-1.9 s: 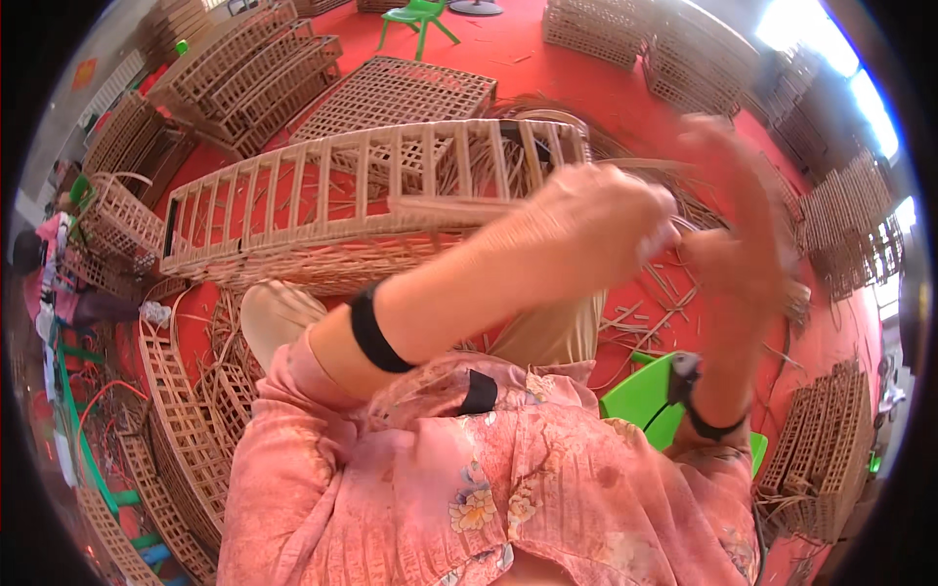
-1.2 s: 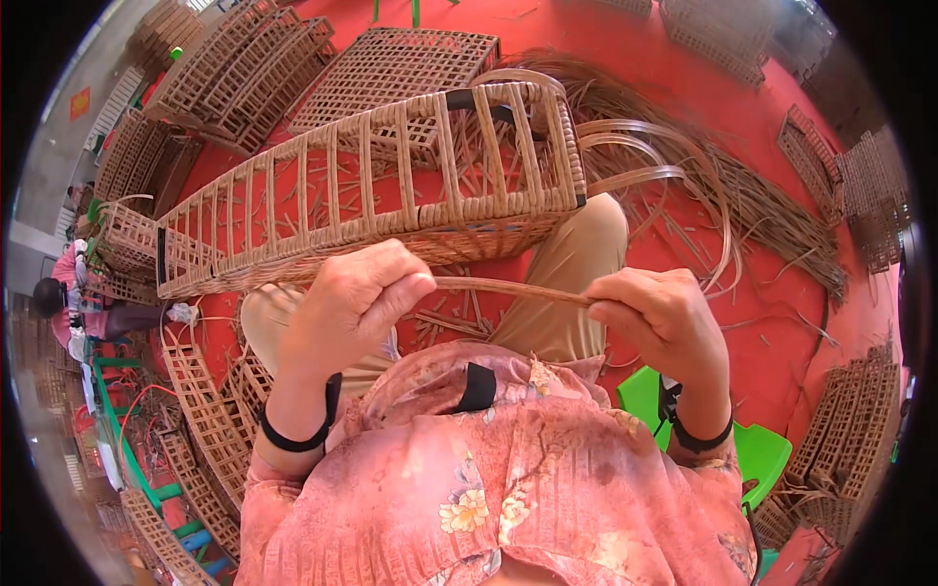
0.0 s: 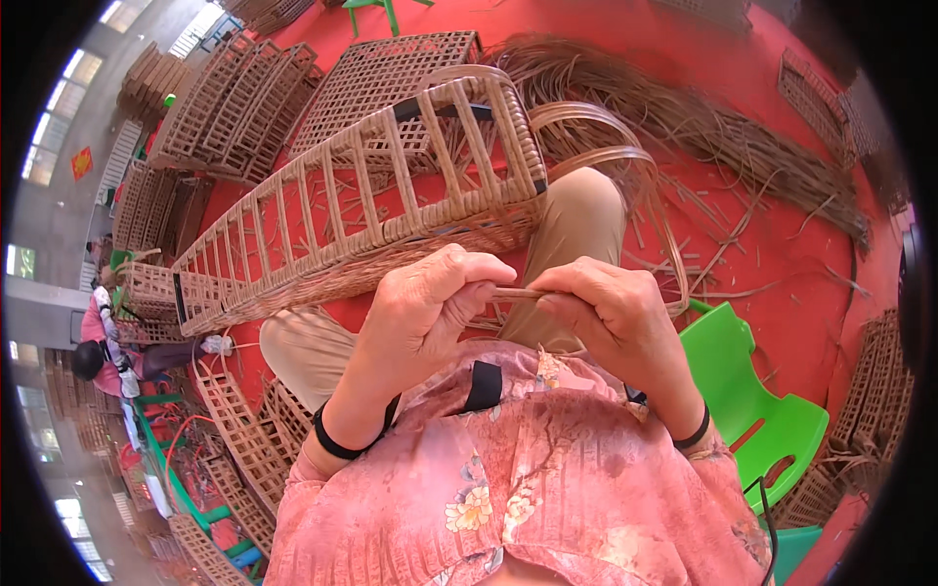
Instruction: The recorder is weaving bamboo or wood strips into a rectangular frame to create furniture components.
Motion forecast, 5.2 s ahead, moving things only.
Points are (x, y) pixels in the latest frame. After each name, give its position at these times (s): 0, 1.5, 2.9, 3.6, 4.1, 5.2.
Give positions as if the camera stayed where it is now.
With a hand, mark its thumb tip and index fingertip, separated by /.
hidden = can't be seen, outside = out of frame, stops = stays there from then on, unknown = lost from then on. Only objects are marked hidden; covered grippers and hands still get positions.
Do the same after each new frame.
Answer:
bunch of long rattan weaving strips: (516, 294) (555, 179) (540, 165) (501, 173) (476, 178) (433, 182)
left hand: (502, 294)/(506, 274) (523, 144)/(499, 117) (457, 150)/(467, 133) (400, 184)/(404, 172) (355, 194)/(357, 178) (315, 218)/(314, 192)
right hand: (542, 304)/(543, 291) (595, 191)/(603, 201) (620, 168)/(623, 177) (625, 159)/(629, 171) (617, 161)/(621, 171) (598, 149)/(602, 154)

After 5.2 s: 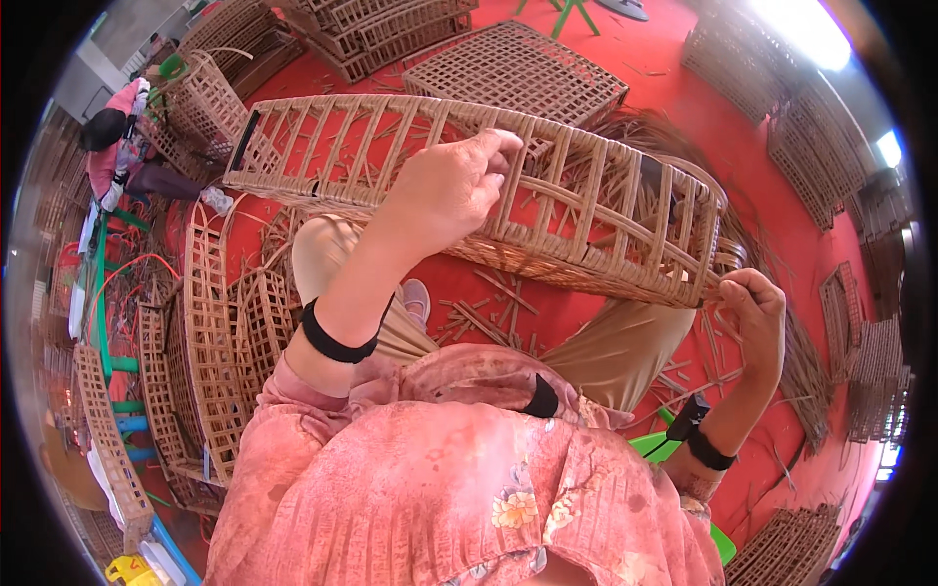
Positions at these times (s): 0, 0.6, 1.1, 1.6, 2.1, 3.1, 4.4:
bunch of long rattan weaving strips: (616, 220) (571, 200) (550, 194) (563, 195) (492, 164) (504, 160) (484, 184)
left hand: (499, 168)/(512, 145) (446, 166)/(452, 155) (414, 167)/(430, 142) (458, 163)/(467, 147) (358, 99)/(363, 109) (446, 166)/(432, 132) (426, 169)/(440, 136)
right hand: (723, 280)/(720, 282) (725, 281)/(723, 285) (723, 278)/(722, 281) (732, 282)/(734, 288) (668, 215)/(680, 191) (551, 187)/(552, 196) (517, 192)/(523, 198)

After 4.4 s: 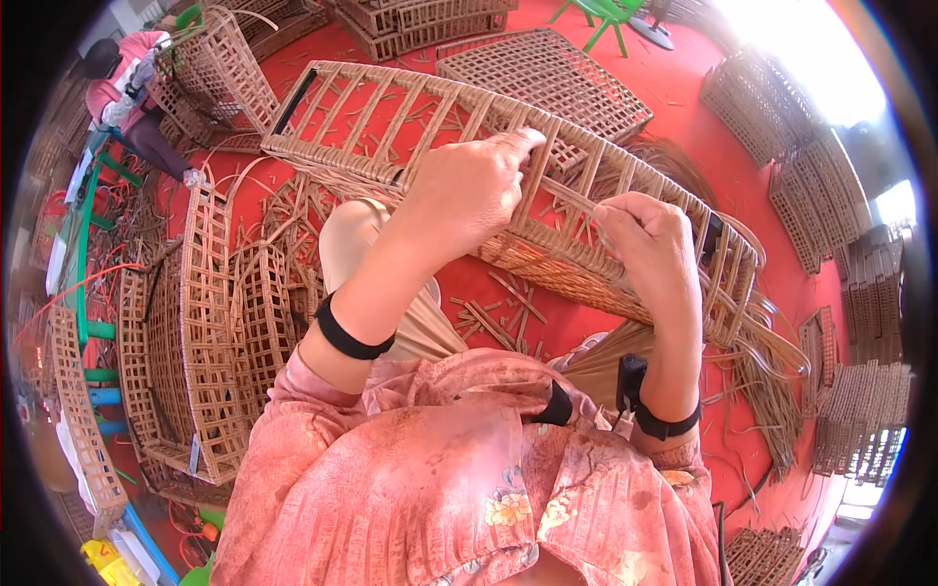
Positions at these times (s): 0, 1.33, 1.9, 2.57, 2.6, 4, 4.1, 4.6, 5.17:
bunch of long rattan weaving strips: (572, 198) (419, 131) (463, 143) (435, 158) (434, 156) (221, 72) (209, 62) (319, 85) (322, 101)
left hand: (517, 169)/(536, 140) (331, 81)/(342, 66) (414, 109)/(420, 101) (388, 132)/(405, 110) (385, 132)/(401, 111) (160, 46)/(160, 39) (144, 38)/(141, 31) (310, 113)/(291, 92) (295, 106)/(288, 91)
right hand: (603, 213)/(600, 218) (500, 151)/(522, 118) (485, 161)/(481, 171) (469, 168)/(488, 190) (466, 166)/(484, 186) (264, 84)/(277, 55) (229, 75)/(238, 77) (328, 80)/(355, 96) (344, 91)/(368, 103)

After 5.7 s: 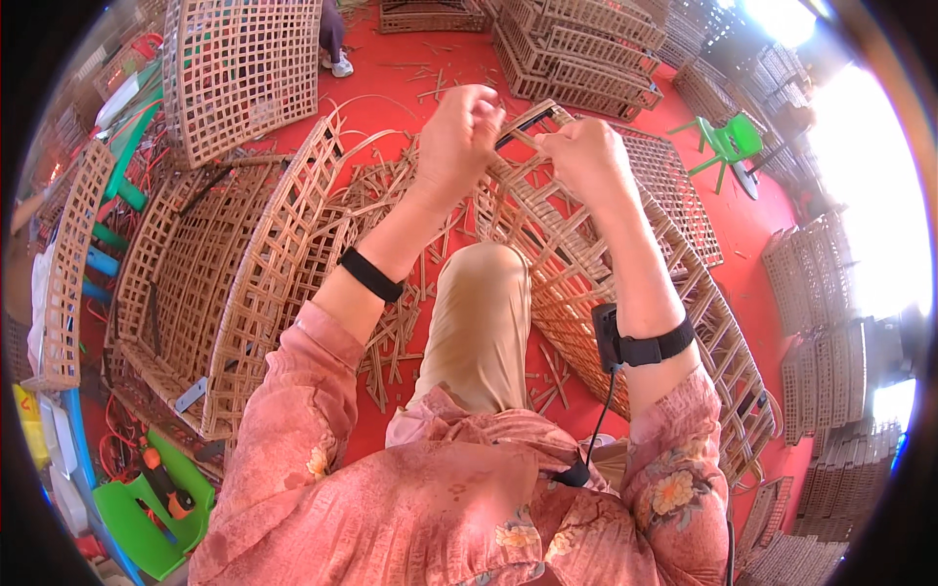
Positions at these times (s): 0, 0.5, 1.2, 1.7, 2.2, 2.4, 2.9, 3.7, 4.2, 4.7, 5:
rectangular wicker basket frame: (594, 256) (669, 319) (623, 314) (618, 304) (640, 324) (618, 288) (629, 292) (631, 301) (628, 298) (631, 295) (622, 292)
bunch of long rattan weaving strips: (525, 141) (642, 300) (623, 309) (611, 291) (654, 345) (601, 268) (593, 260) (605, 273) (608, 262) (610, 267) (601, 267)
left hand: (504, 115)/(494, 99) (432, 80)/(443, 82) (392, 33)/(396, 40) (369, 27)/(367, 34) (716, 351)/(727, 346) (717, 389)/(732, 385) (701, 386)/(724, 387) (715, 415)/(728, 410) (715, 418)/(727, 414) (701, 436)/(719, 412) (695, 438)/(713, 407)
right hand: (543, 138)/(554, 154) (512, 161)/(522, 144) (744, 478)/(753, 478) (731, 468)/(744, 463) (730, 444)/(741, 443) (727, 441)/(736, 443) (750, 456)/(753, 447) (742, 446)/(747, 445) (755, 427)/(756, 432) (728, 415)/(733, 406) (744, 386)/(744, 387)

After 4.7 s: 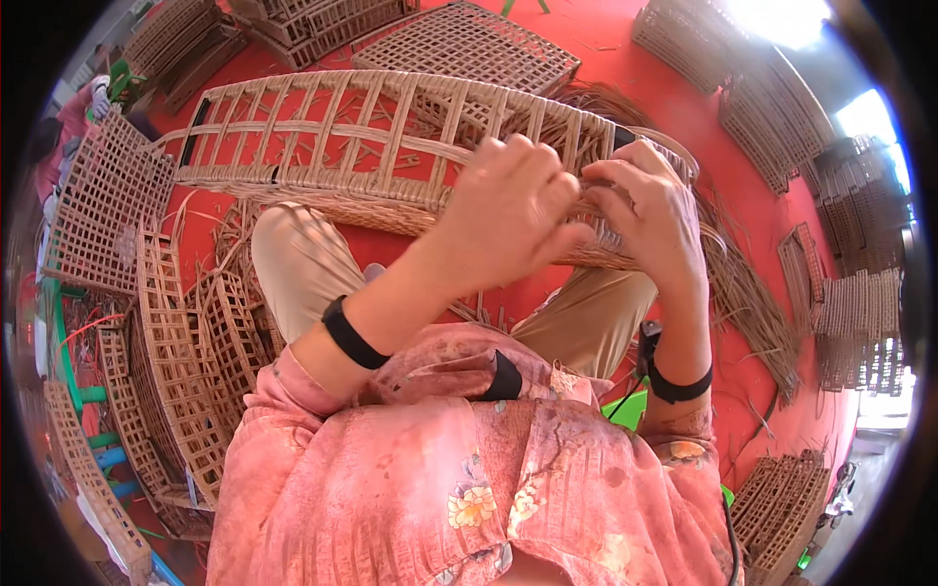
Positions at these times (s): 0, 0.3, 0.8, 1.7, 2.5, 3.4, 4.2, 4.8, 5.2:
rectangular wicker basket frame: (425, 154) (411, 157) (345, 135) (327, 142) (328, 143) (324, 154) (450, 153) (504, 154) (540, 160)
bunch of long rattan weaving strips: (418, 144) (413, 150) (340, 133) (391, 137) (390, 134) (321, 160) (445, 177) (475, 179) (483, 180)
left hand: (575, 236)/(565, 193) (561, 244)/(546, 194) (473, 200)/(430, 166) (334, 168)/(294, 151) (230, 120)/(221, 129) (145, 172)/(159, 173) (159, 167)/(142, 178) (641, 269)/(664, 218) (618, 260)/(649, 212)
right hand: (596, 188)/(597, 174) (595, 142)/(603, 144) (479, 157)/(481, 155) (360, 171)/(363, 147) (355, 167)/(361, 141) (346, 204)/(350, 158) (588, 252)/(621, 192) (639, 261)/(674, 224) (636, 264)/(665, 232)

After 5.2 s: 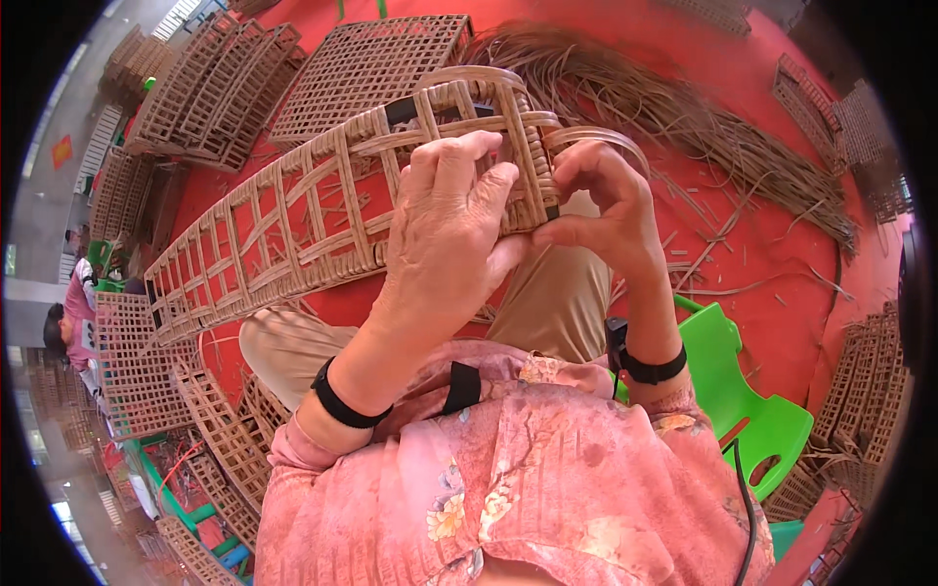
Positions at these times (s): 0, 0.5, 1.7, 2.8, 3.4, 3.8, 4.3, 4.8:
rectangular wicker basket frame: (352, 205) (339, 210) (275, 245) (252, 260) (249, 255) (249, 255) (256, 254) (262, 252)
bunch of long rattan weaving strips: (344, 239) (338, 243) (283, 267) (266, 267) (224, 290) (227, 287) (233, 283) (229, 277)
left hand: (511, 241)/(507, 171) (506, 240)/(513, 194) (388, 270)/(363, 229) (338, 280)/(314, 269) (293, 307)/(257, 274) (283, 306)/(259, 284) (259, 276)/(258, 278) (257, 268)/(258, 266)
right hand: (536, 234)/(557, 175) (525, 239)/(546, 185) (420, 264)/(392, 226) (354, 279)/(326, 262) (307, 295)/(283, 270) (306, 295)/(288, 266) (306, 296)/(300, 264) (306, 281)/(282, 245)

